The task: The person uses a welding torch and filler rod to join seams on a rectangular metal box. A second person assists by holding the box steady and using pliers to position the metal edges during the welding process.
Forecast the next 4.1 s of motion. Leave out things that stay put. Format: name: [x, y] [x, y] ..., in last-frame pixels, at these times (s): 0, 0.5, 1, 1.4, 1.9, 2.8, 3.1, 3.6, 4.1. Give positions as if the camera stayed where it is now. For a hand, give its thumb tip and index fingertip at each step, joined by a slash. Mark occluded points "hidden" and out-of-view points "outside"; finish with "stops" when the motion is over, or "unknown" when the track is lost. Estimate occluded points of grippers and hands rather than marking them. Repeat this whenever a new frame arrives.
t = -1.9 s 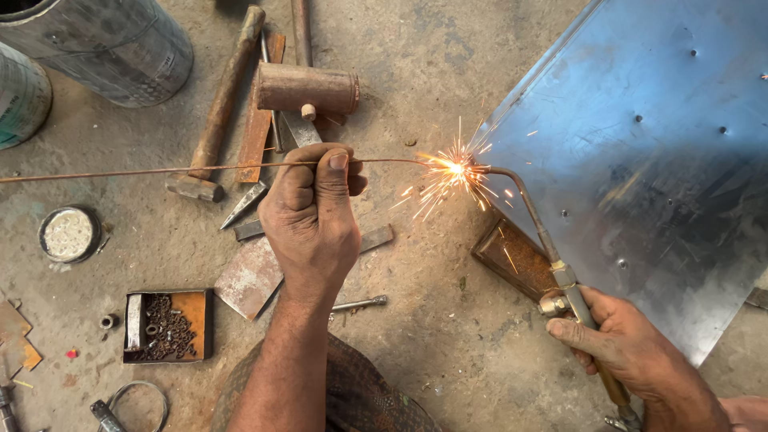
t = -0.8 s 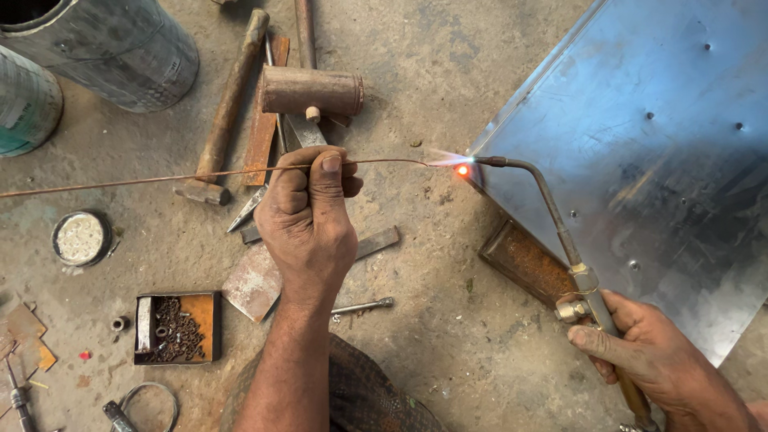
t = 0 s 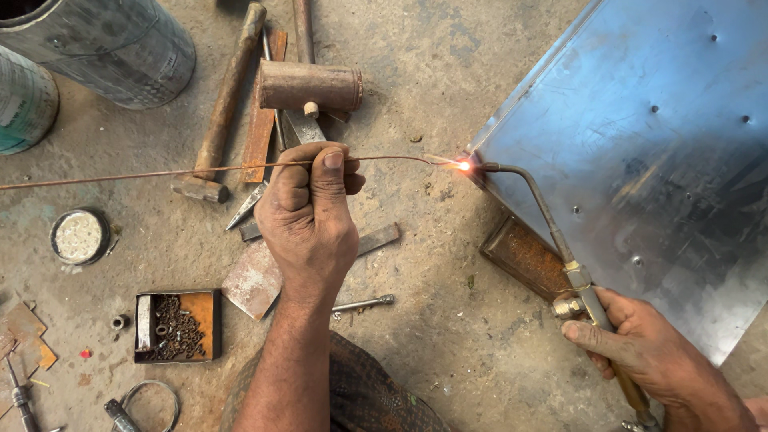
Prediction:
thin copper-colored filler rod: [222, 168] [227, 168] [232, 167] [231, 166] [237, 165] stops
right hand: [562, 322]/[573, 321] [560, 305]/[573, 333] stops

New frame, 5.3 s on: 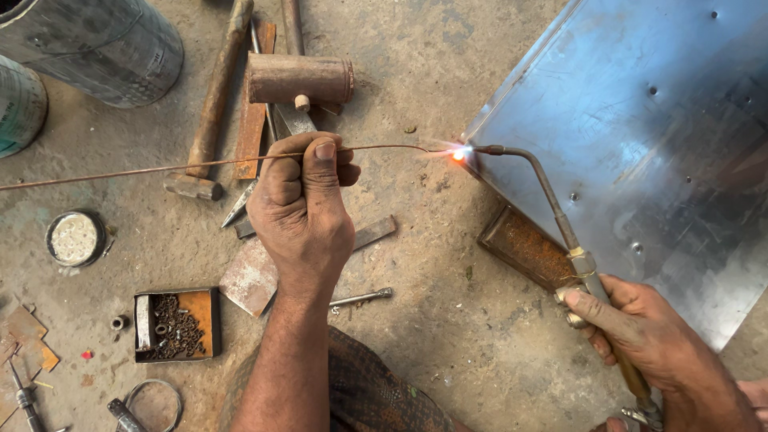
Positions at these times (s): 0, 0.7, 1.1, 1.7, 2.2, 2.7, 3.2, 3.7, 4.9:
gas welding torch: [580, 257] [570, 259] [570, 257] outside outside outside outside outside outside
thin copper-colored filler rod: [222, 162] [224, 161] [227, 160] [408, 186] [564, 293] [550, 283] stops
left hand: [327, 146]/[338, 151] [328, 147]/[339, 151] [327, 146]/[339, 151] [367, 204]/[385, 208] [651, 333]/[655, 329] [633, 315]/[638, 312] [640, 313]/[642, 310] stops
right hand: [566, 293]/[577, 317] [559, 294]/[568, 320] [559, 293]/[568, 318] outside outside outside outside outside outside

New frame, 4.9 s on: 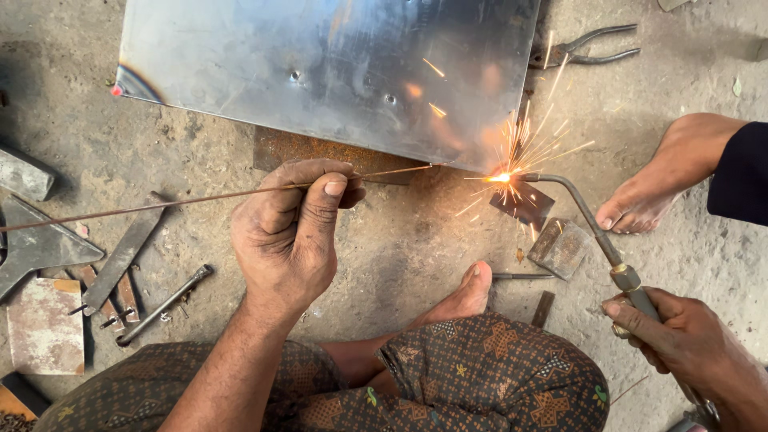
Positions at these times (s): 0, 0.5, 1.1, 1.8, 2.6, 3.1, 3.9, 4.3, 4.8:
gas welding torch: [623, 275] [622, 274] [638, 279] [621, 276] [618, 274] [617, 274] [636, 285] [608, 282] [596, 287]
thin copper-colored filler rod: [216, 197] [215, 197] [216, 195] [221, 195] [225, 192] [226, 191] [233, 196] [291, 198] [318, 189]
left hand: [335, 179]/[343, 173] [335, 180]/[344, 174] [327, 177]/[336, 172] [330, 180]/[339, 174] [328, 178]/[339, 171] [328, 178]/[336, 173] [339, 186]/[349, 182] [424, 191]/[431, 185] [413, 187]/[422, 185]
right hand: [610, 306]/[629, 330] [607, 306]/[627, 330] [624, 326]/[627, 312] [602, 317]/[618, 319] [600, 315]/[609, 313] [600, 312]/[612, 314] [621, 329]/[623, 317] [595, 325]/[602, 322] [586, 333]/[590, 321]

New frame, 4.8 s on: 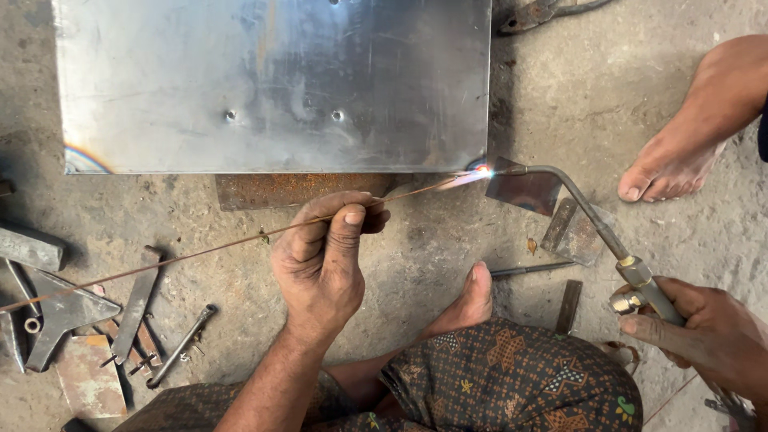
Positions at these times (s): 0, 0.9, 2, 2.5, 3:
thin copper-colored filler rod: [246, 240] [250, 237] [249, 237] [237, 232] [211, 239]
left hand: [354, 215]/[366, 210] [356, 215]/[366, 204] [346, 214]/[354, 200] [319, 212]/[328, 197] [299, 214]/[307, 196]

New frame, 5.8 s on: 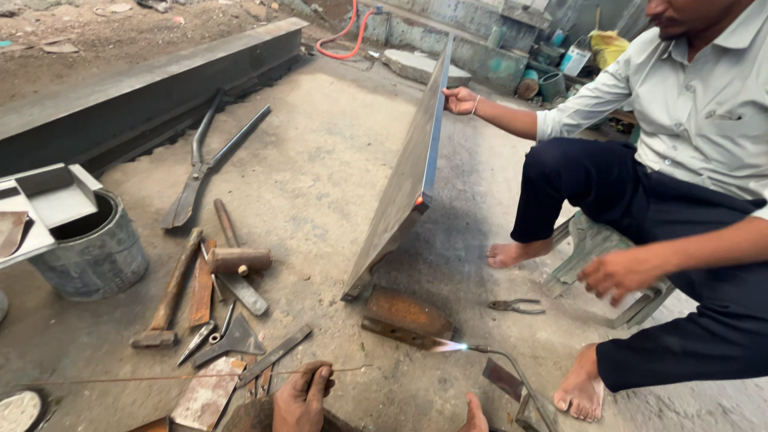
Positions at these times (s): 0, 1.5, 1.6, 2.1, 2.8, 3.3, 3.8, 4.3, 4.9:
gas welding torch: [536, 402] outside outside outside outside outside outside stops
thin copper-colored filler rod: [198, 377] [308, 413] [322, 409] [357, 407] [368, 412] outside outside [301, 411] [275, 390]
left hand: [326, 365]/[329, 362] [426, 368]/[427, 359] [427, 369]/[428, 359] [430, 369]/[435, 355] [415, 385]/[423, 374] [416, 392]/[421, 379] [398, 389]/[400, 377] [352, 376]/[352, 367] [327, 358]/[326, 351]
right hand: [455, 424]/[467, 406] outside outside outside outside outside outside stops

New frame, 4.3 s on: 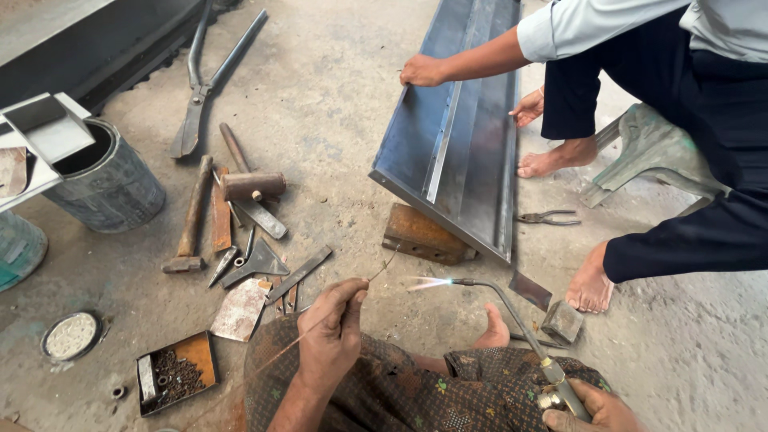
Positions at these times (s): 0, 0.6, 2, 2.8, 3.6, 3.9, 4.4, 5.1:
gas welding torch: [550, 367] [550, 366] [524, 317] [515, 283] [512, 200] [454, 213] [409, 206] [405, 203]
thin copper-colored filler rod: [312, 329] [286, 309] [261, 249] [220, 215] [199, 228] [195, 232] [188, 227] [186, 229]
left hand: [363, 294]/[362, 285] [337, 277]/[336, 270] [286, 187]/[292, 187] [271, 184]/[277, 181] [251, 183]/[261, 184] [247, 183]/[257, 186] stops
right hand: [544, 406]/[548, 389] [544, 409]/[546, 389] [476, 308]/[480, 306] [486, 256]/[487, 269] [480, 182]/[471, 173] [417, 160]/[400, 161] [375, 166]/[367, 176] [367, 180]/[363, 175]

